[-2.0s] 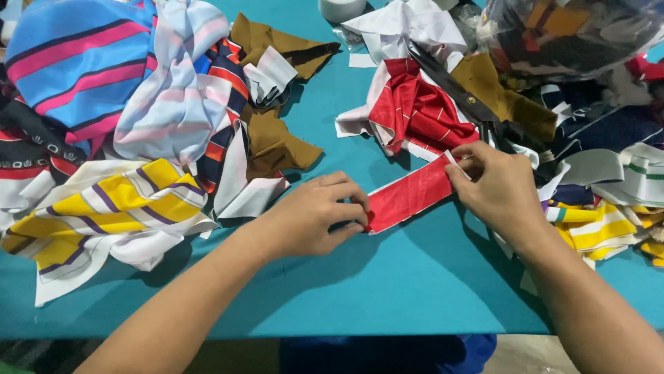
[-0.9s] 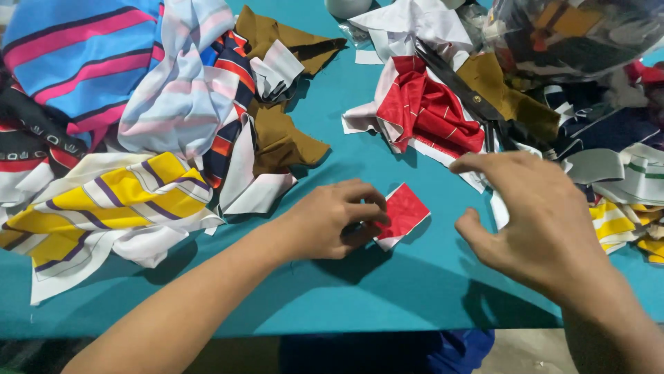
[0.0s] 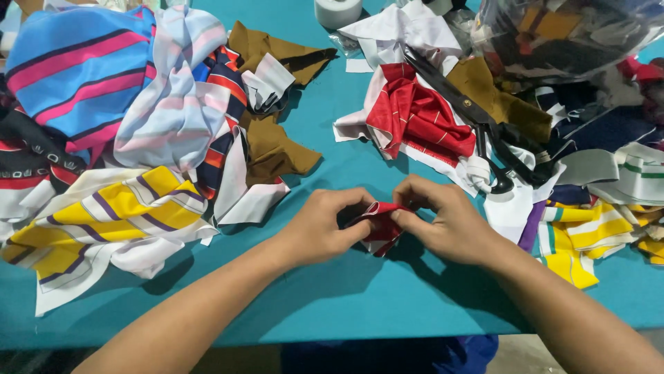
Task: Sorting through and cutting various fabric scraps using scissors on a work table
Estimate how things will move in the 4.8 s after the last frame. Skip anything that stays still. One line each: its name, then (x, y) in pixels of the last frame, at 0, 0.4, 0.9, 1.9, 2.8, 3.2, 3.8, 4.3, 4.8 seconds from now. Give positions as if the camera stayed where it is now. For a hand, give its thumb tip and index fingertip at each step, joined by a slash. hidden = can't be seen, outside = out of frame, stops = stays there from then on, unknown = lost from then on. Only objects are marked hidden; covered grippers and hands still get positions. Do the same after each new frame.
small red fabric strip with white edges: (381, 225) (377, 222) (380, 231) (447, 184) (438, 185) (439, 186) (435, 184) (433, 180) (440, 176)
left hand: (374, 223)/(381, 211) (380, 210)/(380, 219) (385, 217)/(384, 221) (462, 173)/(463, 172) (438, 157)/(449, 167) (435, 170)/(448, 170) (425, 169)/(437, 161) (431, 174)/(441, 155) (431, 170)/(433, 164)
right hand: (397, 212)/(394, 209) (400, 200)/(392, 179) (392, 200)/(382, 173) (452, 165)/(447, 162) (443, 168)/(436, 163) (442, 169)/(437, 164) (451, 175)/(441, 159) (454, 176)/(442, 143) (444, 177)/(442, 162)

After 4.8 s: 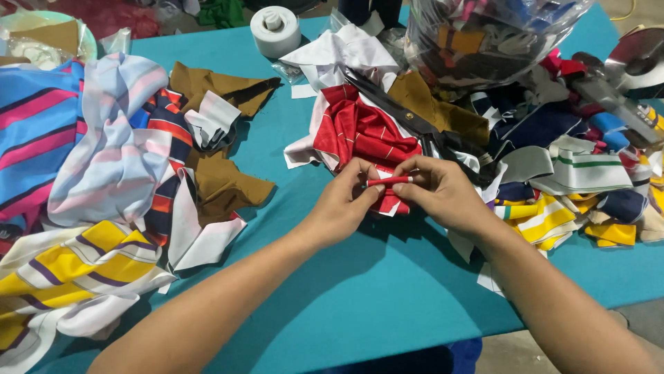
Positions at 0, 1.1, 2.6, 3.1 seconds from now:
small red fabric strip with white edges: (390, 191) (390, 192) (431, 150) (466, 124)
left hand: (380, 187)/(382, 180) (392, 197)/(390, 181) (396, 200)/(399, 195) (444, 144)/(440, 136)
right hand: (394, 191)/(392, 176) (393, 192)/(387, 174) (431, 152)/(432, 143) (462, 128)/(465, 116)

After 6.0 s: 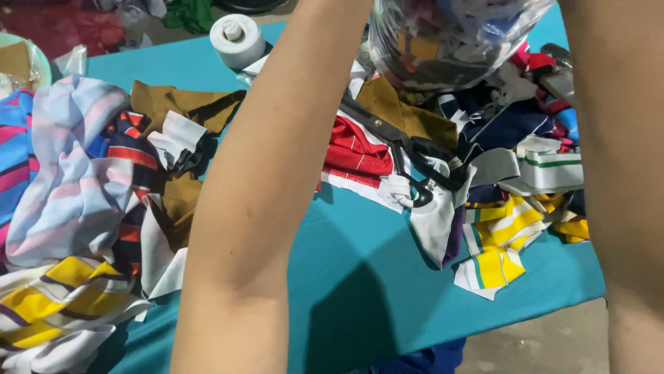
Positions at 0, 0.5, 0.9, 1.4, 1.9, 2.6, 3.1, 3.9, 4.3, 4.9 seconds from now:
long purple and white fabric strip: (446, 222) (446, 222) (446, 222) (449, 226) (467, 193) (497, 214) (471, 205) (334, 255) (336, 255) (337, 231)
left hand: (348, 102)/(328, 80) (473, 56)/(451, 17) (455, 140)/(447, 129) (435, 185)/(451, 166) (456, 175)/(468, 173) (493, 287)/(482, 283) (399, 227)/(380, 229) (241, 219)/(226, 225) (287, 212)/(310, 206) (262, 199)/(286, 179)

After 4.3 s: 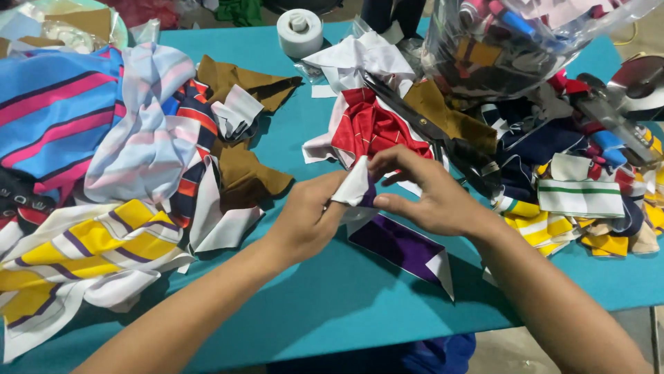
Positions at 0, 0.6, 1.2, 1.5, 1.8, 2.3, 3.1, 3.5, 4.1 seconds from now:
long purple and white fabric strip: (386, 231) (383, 213) (365, 204) (377, 198) (376, 195) (378, 188) (363, 228) (364, 235) (339, 204)
left hand: (346, 186)/(365, 184) (316, 175)/(342, 159) (306, 167)/(337, 145) (341, 182)/(353, 159) (330, 170)/(340, 158) (355, 190)/(345, 207) (344, 174)/(333, 172) (343, 177)/(327, 186) (322, 153)/(281, 101)
right hand: (371, 200)/(364, 163) (359, 213)/(362, 197) (358, 202)/(357, 225) (368, 187)/(356, 190) (375, 205)/(362, 204) (365, 195)/(372, 168) (336, 91)/(345, 14) (297, 148)/(310, 75) (344, 155)/(340, 153)

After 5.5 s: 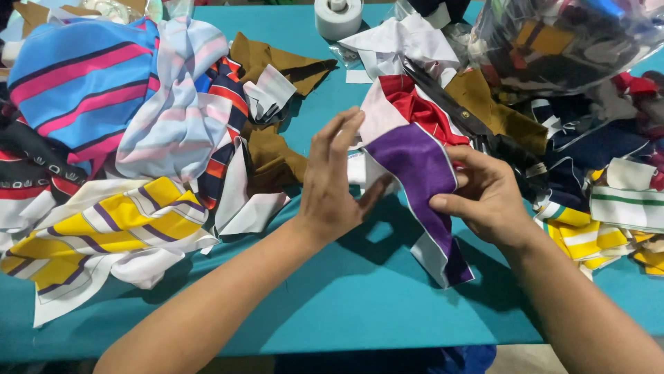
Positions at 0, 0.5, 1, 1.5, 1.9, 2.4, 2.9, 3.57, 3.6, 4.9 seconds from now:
long purple and white fabric strip: (419, 182) (397, 181) (420, 179) (386, 186) (386, 184) (389, 185) (390, 184) (357, 163) (357, 164) (362, 211)
left hand: (393, 166)/(364, 113) (330, 141)/(358, 125) (378, 161)/(382, 157) (363, 140)/(380, 137) (366, 141)/(385, 143) (347, 165)/(383, 123) (332, 155)/(365, 123) (272, 114)/(284, 87) (273, 121)/(286, 86) (334, 225)/(341, 222)
right hand: (433, 201)/(432, 151) (413, 195)/(405, 178) (424, 210)/(416, 144) (387, 196)/(386, 163) (382, 198)/(380, 182) (391, 197)/(399, 199) (394, 199)/(398, 194) (412, 202)/(405, 210) (414, 200)/(406, 208) (466, 259)/(441, 227)

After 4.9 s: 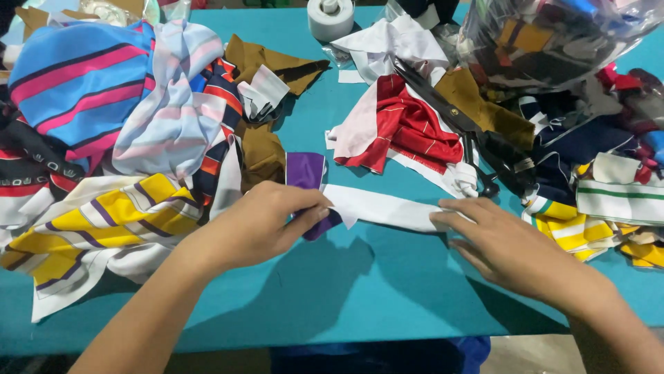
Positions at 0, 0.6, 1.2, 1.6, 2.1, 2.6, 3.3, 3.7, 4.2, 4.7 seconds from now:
long purple and white fabric strip: (353, 205) (250, 208) (299, 230) (354, 227) (399, 232) (404, 231) (401, 227) (402, 227) (399, 228) (424, 226)
left hand: (324, 217)/(331, 215) (39, 110)/(66, 139) (140, 131)/(142, 121) (354, 211)/(382, 203) (491, 215)/(498, 210) (477, 203)/(485, 197) (477, 204)/(480, 195) (475, 201)/(484, 183) (483, 208)/(489, 189) (358, 228)/(348, 239)
right hand: (456, 251)/(432, 221) (472, 241)/(466, 211) (501, 223)/(481, 209) (478, 228)/(473, 217) (492, 208)/(491, 189) (494, 213)/(497, 183) (490, 211)/(492, 193) (490, 207)/(489, 202) (485, 214)/(492, 215) (506, 211)/(518, 179)

